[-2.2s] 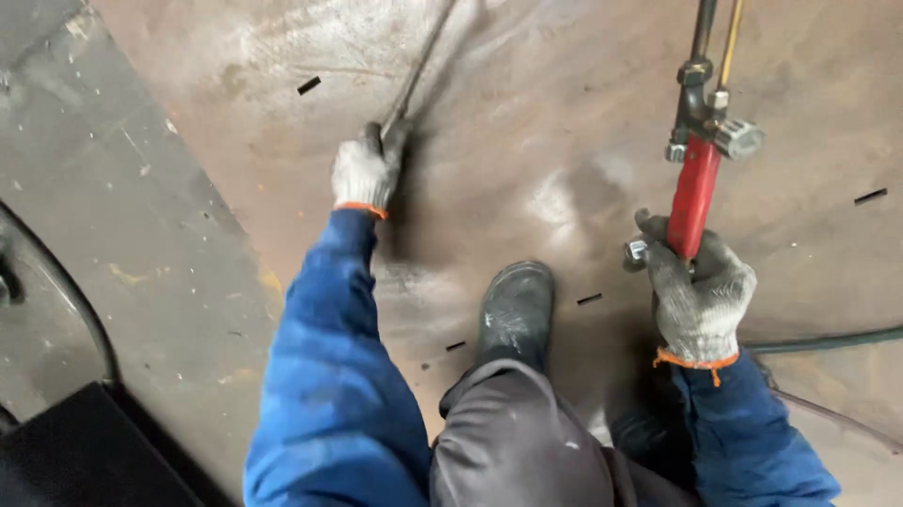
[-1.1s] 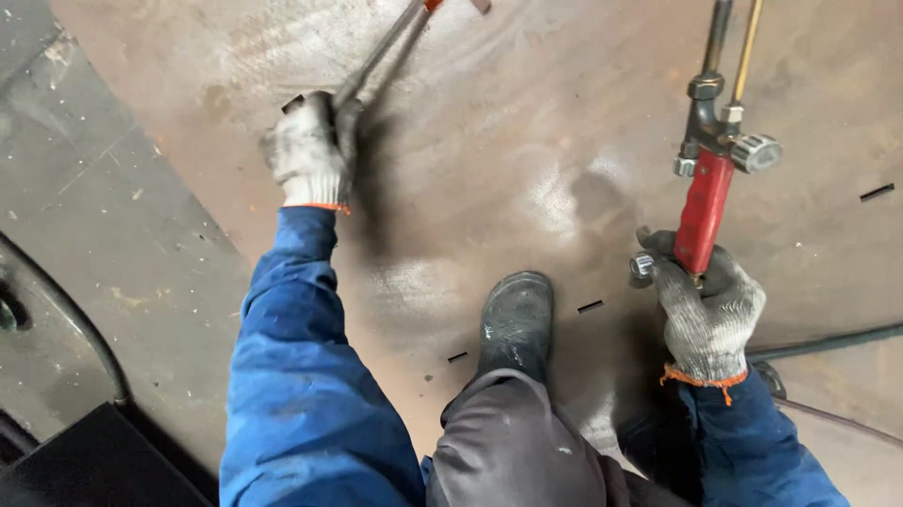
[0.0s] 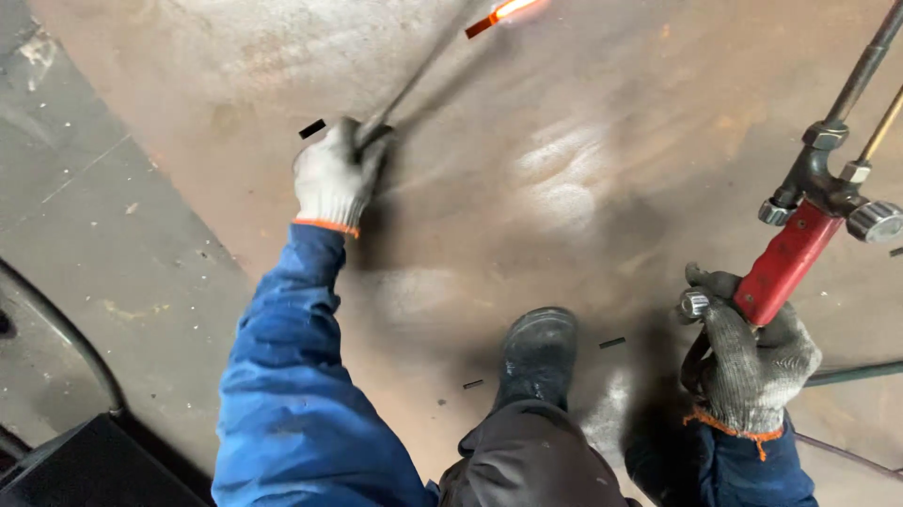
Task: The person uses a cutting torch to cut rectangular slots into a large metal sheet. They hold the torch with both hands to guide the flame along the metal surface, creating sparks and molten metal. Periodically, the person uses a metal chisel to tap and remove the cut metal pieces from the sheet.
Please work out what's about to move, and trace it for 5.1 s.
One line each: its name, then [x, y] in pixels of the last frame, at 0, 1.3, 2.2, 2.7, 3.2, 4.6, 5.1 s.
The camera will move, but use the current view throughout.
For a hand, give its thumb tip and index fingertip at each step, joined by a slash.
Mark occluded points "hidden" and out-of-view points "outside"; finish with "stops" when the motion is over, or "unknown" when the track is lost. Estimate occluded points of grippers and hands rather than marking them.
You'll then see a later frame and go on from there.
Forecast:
cutting torch with red handle: [821, 190] [644, 253] [591, 229] stops
metal chipping hammer (T-shaped chisel): [416, 77] [549, 241] [532, 241] stops
left hand: [374, 133]/[355, 132] [516, 302]/[490, 238] [625, 270]/[617, 240] [619, 264]/[613, 224] [617, 263]/[611, 229] stops
right hand: [707, 303]/[705, 286] [628, 340]/[633, 319] [600, 323]/[609, 308] [596, 317]/[600, 303] stops

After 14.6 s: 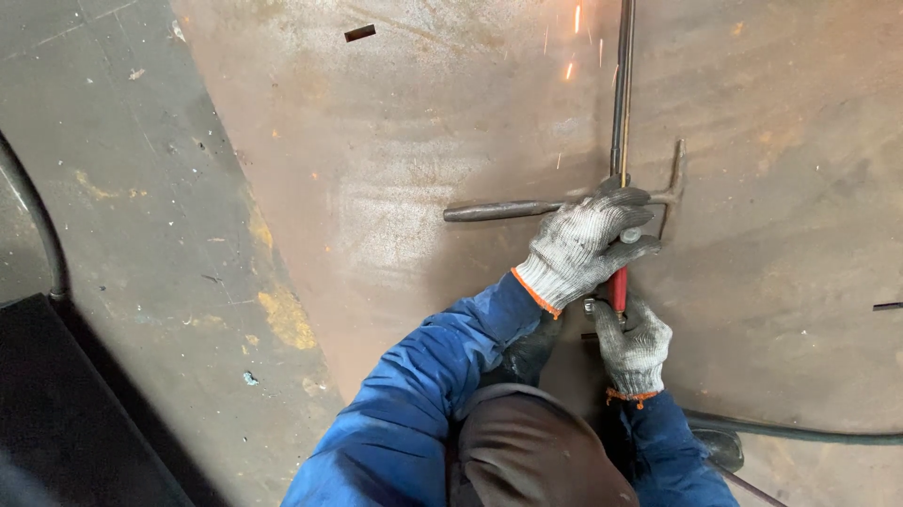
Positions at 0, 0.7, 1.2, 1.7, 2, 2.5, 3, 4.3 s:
cutting torch with red handle: [619, 218] [617, 219] [614, 218] [613, 219] [612, 219] [612, 217] [614, 217] [640, 229]
left hand: [650, 252]/[643, 212] [649, 251]/[642, 212] [645, 252]/[640, 214] [644, 252]/[638, 215] [643, 253]/[637, 216] [643, 250]/[637, 214] [645, 249]/[637, 210] [663, 277]/[681, 245]
right hand: [596, 305]/[608, 293] [594, 304]/[605, 297] [592, 305]/[605, 290] [589, 306]/[609, 283] [590, 306]/[604, 290] [592, 303]/[607, 283] [591, 304]/[607, 286] [612, 323]/[627, 305]

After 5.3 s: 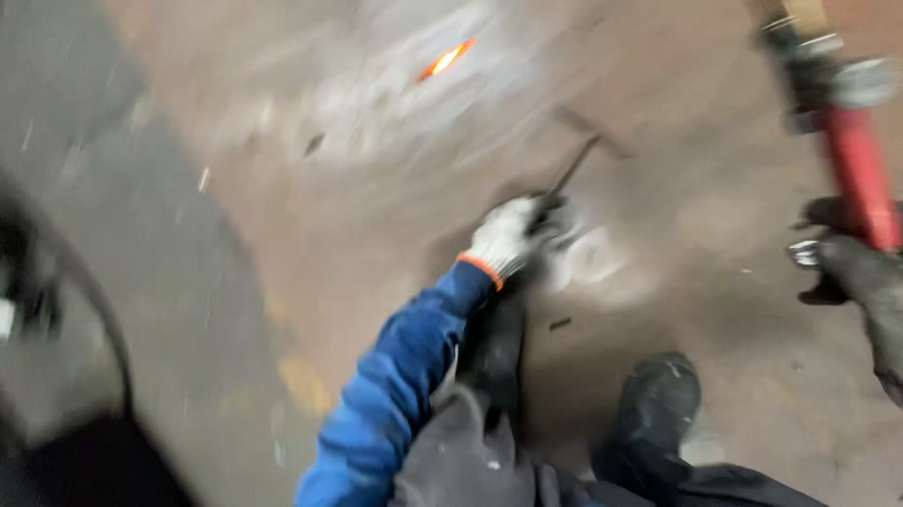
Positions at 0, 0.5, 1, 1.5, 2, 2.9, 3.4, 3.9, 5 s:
cutting torch with red handle: [832, 85] [640, 169] [641, 154] [593, 195] [556, 198] [543, 213] [536, 213] stops
metal chipping hammer (T-shaped chisel): [553, 194] [701, 148] stops
left hand: [557, 230]/[558, 202] [480, 346]/[468, 322] [501, 314]/[501, 280] [554, 242]/[540, 164] [572, 220]/[549, 177] [563, 221]/[544, 194] [554, 221]/[538, 188] [553, 220]/[536, 189] [545, 222]/[532, 194]
right hand: [784, 248]/[782, 218] [679, 267]/[668, 241] [659, 249]/[656, 239] [611, 270]/[621, 242] [576, 287]/[581, 266] [561, 288]/[564, 273] stops

